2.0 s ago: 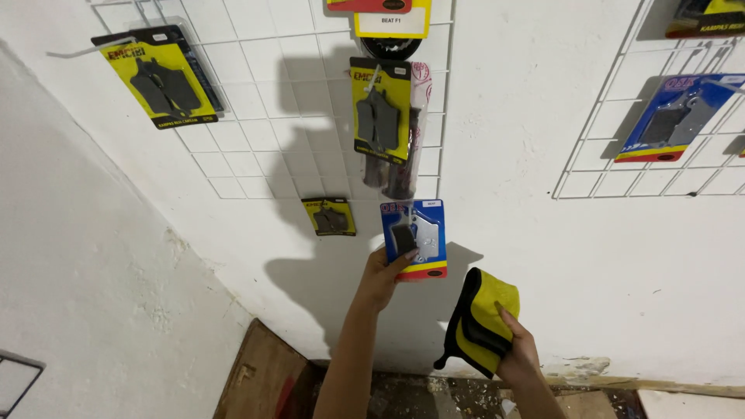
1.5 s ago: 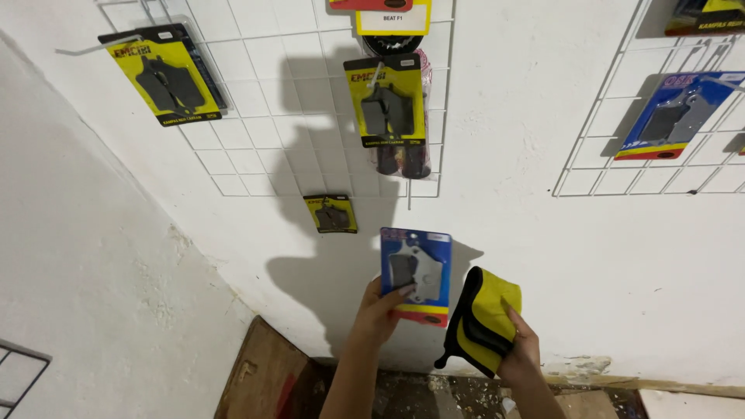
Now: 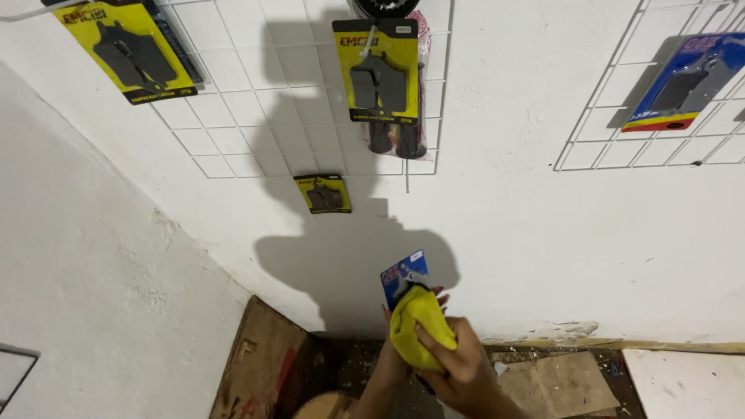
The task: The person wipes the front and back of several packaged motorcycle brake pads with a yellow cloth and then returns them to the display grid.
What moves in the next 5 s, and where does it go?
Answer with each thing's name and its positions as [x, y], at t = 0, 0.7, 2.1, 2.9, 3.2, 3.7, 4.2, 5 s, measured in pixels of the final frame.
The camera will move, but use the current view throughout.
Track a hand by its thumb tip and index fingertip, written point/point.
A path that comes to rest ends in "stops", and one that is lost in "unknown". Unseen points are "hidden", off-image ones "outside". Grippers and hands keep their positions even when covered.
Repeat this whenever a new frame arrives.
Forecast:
blue brake pad package: [411, 297] [413, 304] [415, 283] [429, 292] [442, 305] [433, 300] [424, 302] [409, 301]
yellow cloth with black trim: [421, 328] [434, 307] [422, 309] [436, 315] [453, 298] [437, 321] [450, 309] [449, 312]
left hand: [379, 308]/[431, 290] [385, 311]/[418, 302] [396, 333]/[430, 320] [408, 304]/[441, 295] [410, 307]/[450, 304] [413, 325]/[438, 321] [428, 325]/[424, 316] [380, 316]/[413, 311]
right hand: [415, 358]/[415, 327] [434, 339]/[429, 310] [422, 342]/[413, 305] [435, 335]/[430, 305] [449, 321]/[446, 291] [438, 350]/[428, 316] [449, 330]/[436, 293] [449, 331]/[439, 304]

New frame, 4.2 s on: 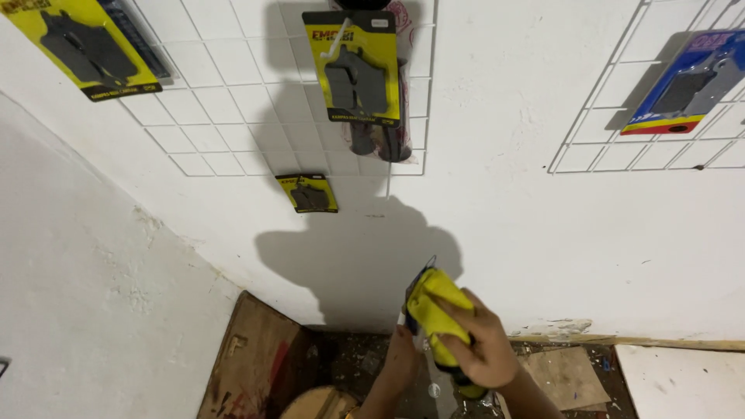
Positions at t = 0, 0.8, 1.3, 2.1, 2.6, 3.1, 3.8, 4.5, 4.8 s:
blue brake pad package: [417, 303] [402, 302] [408, 302] [395, 296] [389, 281] [391, 292] [388, 289] stops
yellow cloth with black trim: [441, 317] [441, 318] [439, 323] [443, 324] [422, 334] [443, 319] [424, 332] [420, 336] [439, 311]
left hand: [421, 327]/[417, 317] [372, 317]/[406, 312] [402, 319]/[410, 308] [388, 313]/[392, 298] [392, 302]/[402, 277] [390, 309]/[403, 289] [381, 306]/[403, 295] [378, 306]/[397, 302] [389, 309]/[395, 297]
right hand: [440, 338]/[427, 299] [440, 338]/[431, 310] [441, 343]/[432, 314] [447, 352]/[437, 326] [426, 360]/[416, 327] [443, 338]/[438, 311] [419, 358]/[416, 331] [413, 365]/[410, 336] [441, 331]/[436, 300]

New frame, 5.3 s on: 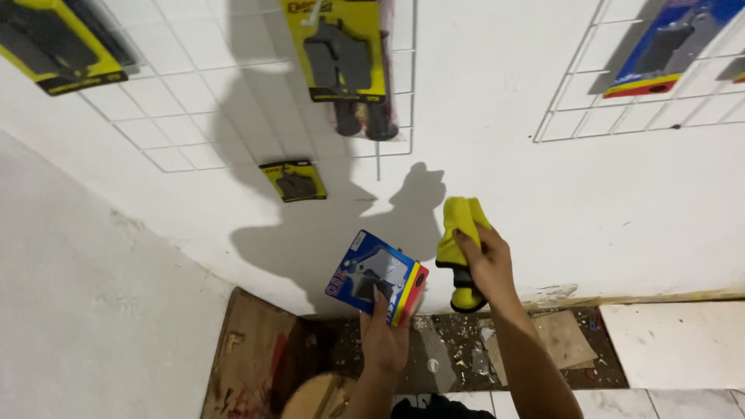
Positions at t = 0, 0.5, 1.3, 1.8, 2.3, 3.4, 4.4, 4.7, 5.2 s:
blue brake pad package: [377, 279] [375, 275] [393, 285] [422, 290] [429, 281] [440, 264] [409, 277] [400, 278] [419, 280]
yellow cloth with black trim: [464, 242] [434, 298] [445, 297] [447, 277] [439, 284] [482, 308] [462, 297] [458, 295] [444, 302]
left hand: [376, 296]/[380, 279] [385, 289]/[386, 282] [397, 298]/[397, 298] [426, 316]/[423, 311] [424, 315]/[417, 309] [388, 269]/[407, 263] [394, 283]/[402, 274] [387, 284]/[395, 278] [410, 296]/[416, 292]
right hand: [461, 237]/[458, 227] [435, 322]/[427, 294] [446, 318]/[432, 290] [445, 294]/[441, 266] [436, 317]/[423, 279] [467, 263]/[457, 266] [451, 315]/[449, 290] [454, 313]/[448, 293] [432, 318]/[431, 302]

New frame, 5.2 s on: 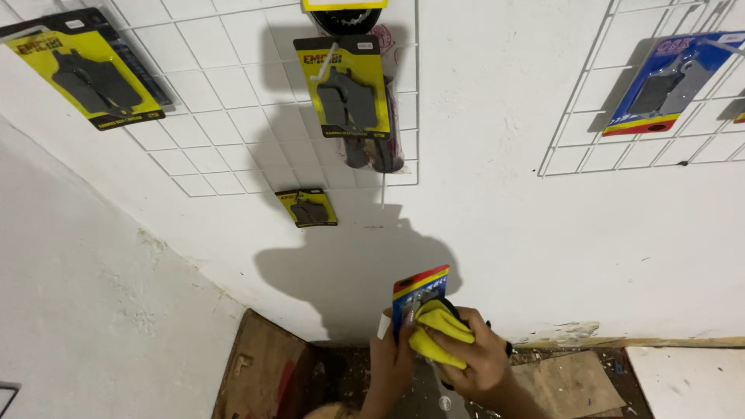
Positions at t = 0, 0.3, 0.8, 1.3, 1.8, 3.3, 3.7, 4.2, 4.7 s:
blue brake pad package: [419, 310] [419, 315] [422, 317] [414, 315] [422, 313] [392, 314] [407, 322] [401, 314] [398, 316]
yellow cloth with black trim: [441, 333] [444, 319] [453, 305] [431, 318] [421, 325] [431, 306] [434, 309] [395, 336] [396, 343]
left hand: [409, 325]/[416, 321] [406, 328]/[414, 320] [413, 338]/[416, 317] [414, 356]/[414, 320] [413, 361]/[415, 345] [394, 346]/[399, 323] [408, 351]/[408, 322] [401, 350]/[401, 330] [393, 359]/[397, 341]
right hand: [429, 350]/[429, 333] [447, 340]/[433, 314] [451, 324]/[438, 296] [434, 334]/[416, 311] [421, 341]/[406, 319] [422, 319]/[419, 290] [429, 322]/[424, 291] [396, 353]/[379, 332] [391, 365]/[383, 335]

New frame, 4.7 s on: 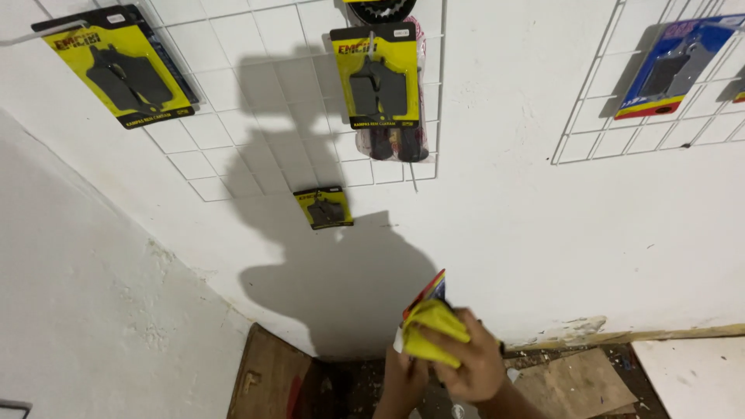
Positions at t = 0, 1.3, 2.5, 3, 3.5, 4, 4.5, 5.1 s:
blue brake pad package: [425, 312] [418, 336] [420, 328] [429, 327] [425, 336] [429, 330] [432, 324] [432, 324]
yellow cloth with black trim: [434, 333] [460, 307] [435, 329] [422, 344] [451, 318] [459, 312] [444, 340] [456, 326]
right hand: [432, 354]/[420, 326] [454, 329]/[448, 292] [430, 345]/[422, 316] [420, 357]/[407, 337] [449, 338]/[437, 304] [452, 325]/[447, 296] [440, 361]/[427, 335] [455, 346]/[441, 318]

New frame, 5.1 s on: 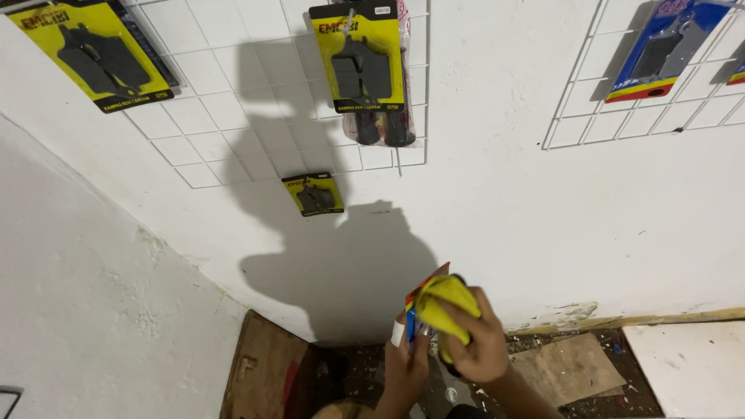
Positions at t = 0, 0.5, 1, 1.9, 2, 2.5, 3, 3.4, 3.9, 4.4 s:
blue brake pad package: [425, 307] [424, 307] [419, 308] [427, 313] [424, 314] [400, 309] [397, 307] [400, 314] [406, 316] [408, 315]
yellow cloth with black trim: [448, 308] [453, 304] [463, 302] [449, 315] [446, 316] [453, 315] [459, 323] [458, 316] [458, 312] [461, 306]
left hand: [424, 337]/[425, 310] [422, 336]/[424, 316] [416, 337]/[416, 317] [426, 343]/[426, 309] [424, 343]/[426, 315] [403, 327]/[404, 310] [388, 319]/[386, 301] [395, 325]/[395, 312] [397, 328]/[401, 315] [399, 325]/[403, 314]
right hand: [447, 328]/[433, 301] [449, 325]/[437, 294] [454, 314]/[445, 287] [433, 320]/[439, 287] [431, 321]/[435, 288] [448, 312]/[451, 279] [452, 326]/[446, 293] [462, 331]/[440, 318] [461, 320]/[437, 311] [469, 317]/[440, 306]

